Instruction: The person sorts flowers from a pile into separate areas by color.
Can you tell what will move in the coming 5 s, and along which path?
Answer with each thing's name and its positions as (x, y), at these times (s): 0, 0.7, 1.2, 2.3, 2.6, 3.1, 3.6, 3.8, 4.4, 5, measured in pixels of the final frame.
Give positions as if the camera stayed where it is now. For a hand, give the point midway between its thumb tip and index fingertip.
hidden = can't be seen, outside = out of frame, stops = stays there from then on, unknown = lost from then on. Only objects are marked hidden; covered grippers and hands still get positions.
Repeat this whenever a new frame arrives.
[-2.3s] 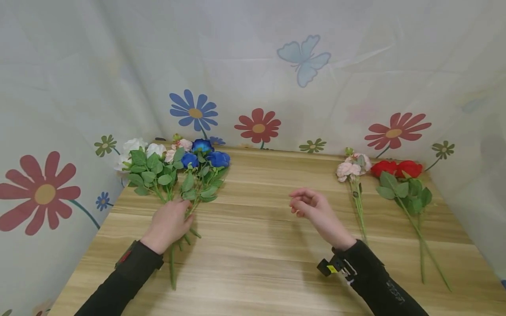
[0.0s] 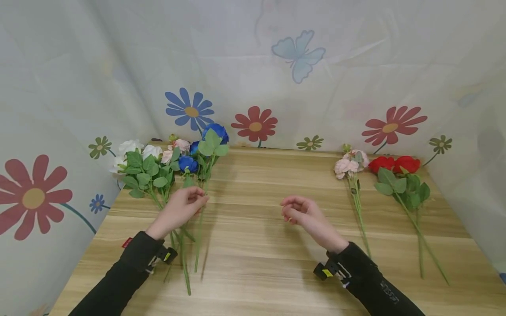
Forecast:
blue rose with light green leaves: (206, 177) (232, 179) (250, 180) (261, 184) (272, 184) (295, 187) (308, 190) (311, 189) (312, 191) (308, 192)
left hand: (214, 196) (240, 199) (259, 200) (269, 200) (269, 200) (255, 198) (249, 200) (248, 201) (245, 202) (244, 203)
right hand: (286, 206) (274, 216) (269, 225) (267, 236) (273, 234) (292, 232) (304, 228) (308, 227) stops

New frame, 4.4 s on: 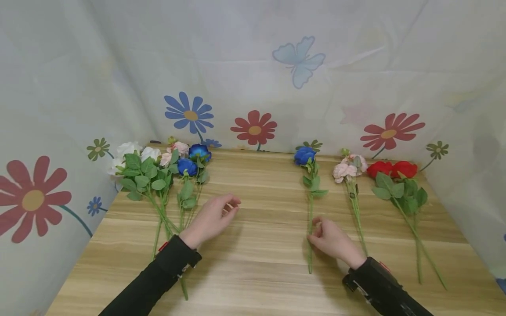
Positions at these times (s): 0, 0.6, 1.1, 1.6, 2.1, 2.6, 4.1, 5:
left hand: (244, 205) (243, 206) (241, 206) (230, 207) (206, 210) (177, 210) (189, 223) (192, 221)
right hand: (312, 227) (310, 229) (314, 225) (299, 217) (276, 213) (256, 215) (249, 220) (250, 221)

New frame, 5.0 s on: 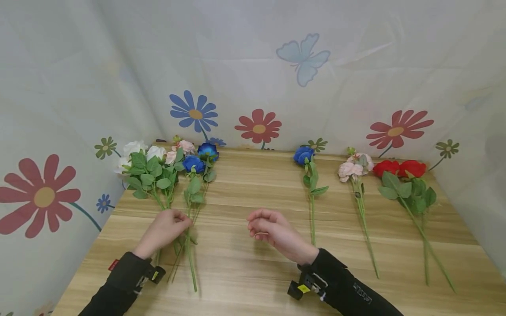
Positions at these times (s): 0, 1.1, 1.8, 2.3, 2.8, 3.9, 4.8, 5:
blue rose with curved stem: (191, 203) (200, 196) (229, 183) (256, 182) (264, 184) (329, 188) (320, 196) (320, 196)
left hand: (197, 219) (204, 216) (233, 208) (260, 204) (272, 205) (260, 207) (256, 208) (255, 208)
right hand: (253, 220) (256, 223) (270, 221) (274, 226) (274, 233) (325, 223) (317, 230) (317, 228)

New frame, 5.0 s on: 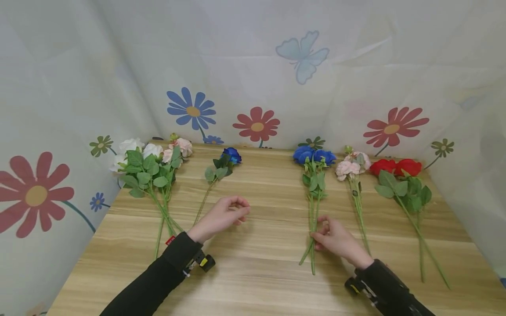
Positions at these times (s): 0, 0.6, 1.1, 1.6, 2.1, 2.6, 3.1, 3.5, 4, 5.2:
blue rose with curved stem: (319, 195) (303, 195) stops
dark blue rose with thin stem: (209, 190) (209, 190) (209, 190) (209, 190) (209, 190) (209, 190) (209, 190) (212, 191) (218, 191) (243, 177)
left hand: (254, 207) (251, 208) (239, 207) (203, 203) (199, 217) (202, 221) (201, 221) (204, 224) (214, 219) (249, 213)
right hand: (316, 226) (305, 227) (308, 224) (310, 208) (299, 211) (293, 213) (293, 213) (292, 214) (292, 214) (269, 233)

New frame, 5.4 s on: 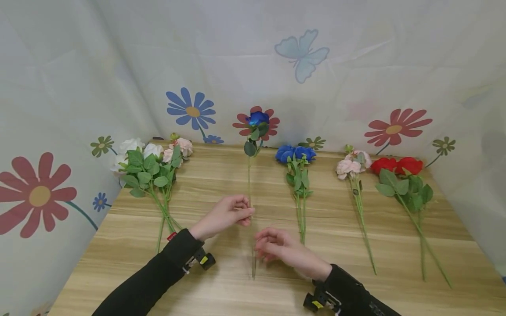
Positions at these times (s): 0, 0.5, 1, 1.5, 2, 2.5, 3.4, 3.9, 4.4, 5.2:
dark blue rose with thin stem: (249, 174) (259, 175) (274, 177) (302, 178) (304, 186) (302, 188) stops
left hand: (256, 211) (267, 210) (270, 209) (254, 208) (249, 209) (248, 210) (247, 213) (247, 213) (242, 210) (198, 195)
right hand: (261, 239) (262, 243) (273, 241) (299, 236) (306, 238) (304, 242) (306, 243) (306, 243) (312, 233) (284, 196)

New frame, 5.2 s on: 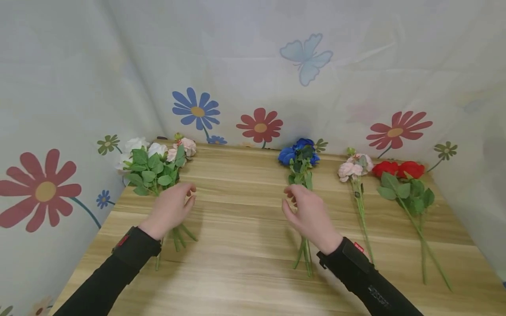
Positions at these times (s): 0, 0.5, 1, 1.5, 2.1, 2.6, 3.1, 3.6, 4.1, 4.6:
bunch of white and pink flowers: (161, 177) (161, 177) (161, 177) (161, 179) (169, 179) (177, 178) stops
white rose with leaves: (154, 178) (154, 178) (154, 178) (155, 179) (161, 178) (169, 178) (169, 177) (170, 178) (169, 177) (165, 171)
left hand: (202, 194) (176, 195) (174, 202) (185, 207) (185, 211) (186, 208) (175, 202) (177, 205) (176, 202) (173, 197)
right hand: (286, 196) (255, 192) (245, 198) (248, 201) (250, 204) (251, 206) stops

